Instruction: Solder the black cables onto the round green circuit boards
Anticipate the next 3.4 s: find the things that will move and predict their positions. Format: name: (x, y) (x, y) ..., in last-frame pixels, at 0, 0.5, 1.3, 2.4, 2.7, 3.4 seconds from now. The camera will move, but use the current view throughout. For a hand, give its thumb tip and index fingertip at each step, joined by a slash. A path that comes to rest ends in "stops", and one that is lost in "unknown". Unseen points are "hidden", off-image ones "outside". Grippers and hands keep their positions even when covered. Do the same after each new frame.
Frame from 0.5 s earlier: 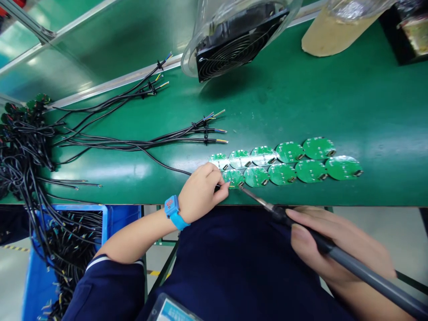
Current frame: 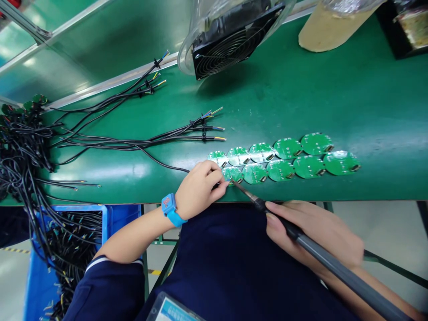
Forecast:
soldering iron: (308, 243) (310, 237) (314, 226) (342, 205) (357, 211) (358, 246)
black cable: (157, 142) (157, 142) (157, 142) (157, 142) (154, 144) (168, 158)
left hand: (228, 183)/(223, 185) (224, 180)/(223, 186) (227, 180)/(220, 183) (227, 179)/(220, 183) (217, 139)/(215, 136) (253, 183)/(245, 186)

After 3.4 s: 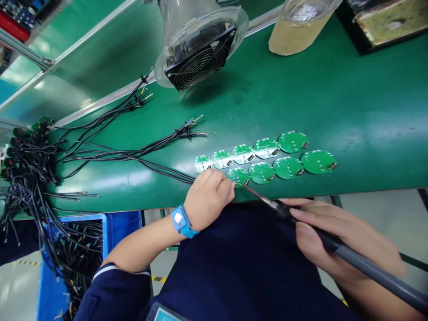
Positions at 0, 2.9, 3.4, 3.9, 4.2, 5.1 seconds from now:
soldering iron: (324, 239) (306, 232) (331, 223) (280, 172) (281, 165) (273, 196)
black cable: (157, 166) (160, 169) (158, 168) (148, 164) stops
black cable: hidden (156, 146) (156, 146) (134, 153) (133, 152) (145, 158)
left hand: (235, 184)/(229, 187) (236, 180)/(234, 185) (234, 179)/(231, 186) (184, 127)/(185, 125) (184, 122)/(186, 123) (203, 168)/(200, 172)
right hand: (294, 218)/(288, 215) (274, 209)/(268, 206) (302, 204)/(294, 197) (253, 164)/(249, 154) (255, 158)/(249, 150) (245, 185)/(245, 183)

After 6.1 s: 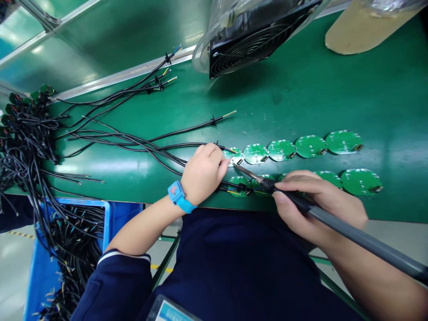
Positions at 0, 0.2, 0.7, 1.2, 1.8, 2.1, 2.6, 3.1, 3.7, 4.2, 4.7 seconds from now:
soldering iron: (311, 210) (315, 212) (300, 211) (301, 212) (294, 214) (300, 204) (299, 203) (340, 202) (371, 213) (359, 224) (353, 221)
black cable: (167, 147) (168, 147) (169, 146) (169, 146) (169, 146) (168, 146) (169, 145) (171, 144) (178, 153) (184, 160) (184, 160)
black cable: hidden hidden hidden hidden hidden hidden hidden hidden (157, 142) (181, 150) (182, 151)
left hand: (228, 160)/(223, 165) (228, 160)/(224, 165) (230, 159)/(226, 164) (230, 159)/(225, 165) (228, 158)/(226, 164) (229, 159)/(226, 164) (226, 156)/(224, 165) (224, 153)/(221, 165) (228, 147)/(224, 146) (255, 156)/(242, 160) (253, 159)/(240, 163)
right hand: (275, 192)/(278, 188) (275, 192)/(278, 188) (261, 190)/(266, 186) (261, 188)/(265, 185) (259, 191)/(264, 187) (264, 184)/(269, 180) (261, 184)/(266, 180) (293, 184)/(301, 179) (317, 189)/(335, 185) (306, 197)/(313, 196) (299, 194)/(308, 193)

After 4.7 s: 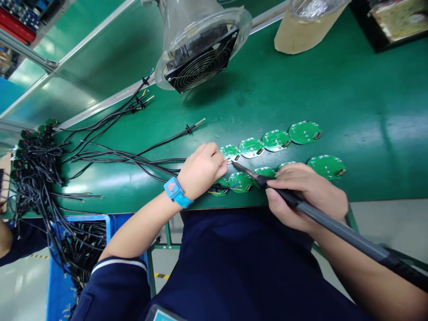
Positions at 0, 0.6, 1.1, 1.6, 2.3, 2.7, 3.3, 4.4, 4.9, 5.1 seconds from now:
soldering iron: (304, 207) (308, 208) (293, 210) (303, 200) (290, 197) (319, 192) (350, 193) (337, 206) (332, 209) (331, 209)
black cable: (150, 149) (150, 149) (150, 149) (150, 149) (150, 149) (150, 149) (145, 154) (163, 158) stops
left hand: (226, 161)/(218, 166) (227, 160)/(218, 166) (224, 157)/(221, 164) (221, 157)/(220, 164) (222, 155)/(218, 164) (225, 154)/(219, 159) (204, 123)/(206, 121) (251, 153)/(244, 157) stops
right hand: (263, 188)/(266, 186) (267, 189)/(266, 187) (254, 186)/(255, 184) (266, 180)/(269, 178) (258, 179)/(259, 176) (281, 175)/(285, 171) (303, 175)/(315, 169) (292, 185)/(293, 185) unknown

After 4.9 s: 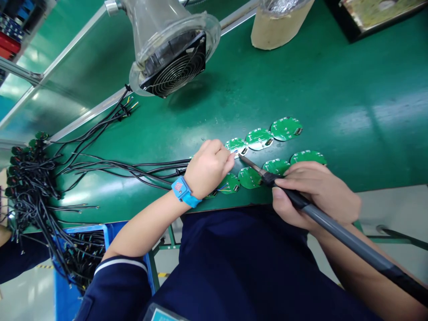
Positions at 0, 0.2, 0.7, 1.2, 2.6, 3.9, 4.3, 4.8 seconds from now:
soldering iron: (311, 207) (310, 208) (303, 201) (314, 193) (313, 176) (354, 198) (378, 195) (374, 197)
black cable: (155, 164) (155, 164) (157, 163) (158, 164) (171, 165) stops
black cable: (94, 136) (94, 136) (94, 136) (94, 136) (75, 150) (127, 139) (149, 144) (162, 140)
black cable: (94, 128) (94, 128) (94, 128) (94, 128) (72, 140) (161, 126) stops
black cable: hidden hidden hidden hidden (81, 145) (146, 143) stops
left hand: (235, 155)/(228, 159) (236, 155)/(228, 159) (234, 153)/(227, 160) (233, 153)/(227, 161) (117, 128)/(108, 103) (215, 113)/(213, 115) (251, 146)/(249, 149) (252, 145)/(251, 153)

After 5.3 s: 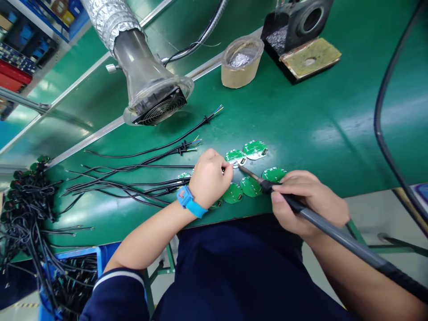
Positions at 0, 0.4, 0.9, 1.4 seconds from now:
soldering iron: (308, 213) (306, 206) (310, 205) (301, 204)
right hand: (271, 192)/(274, 192) (273, 187)/(273, 185) (272, 185)/(275, 182) (264, 184)/(266, 180)

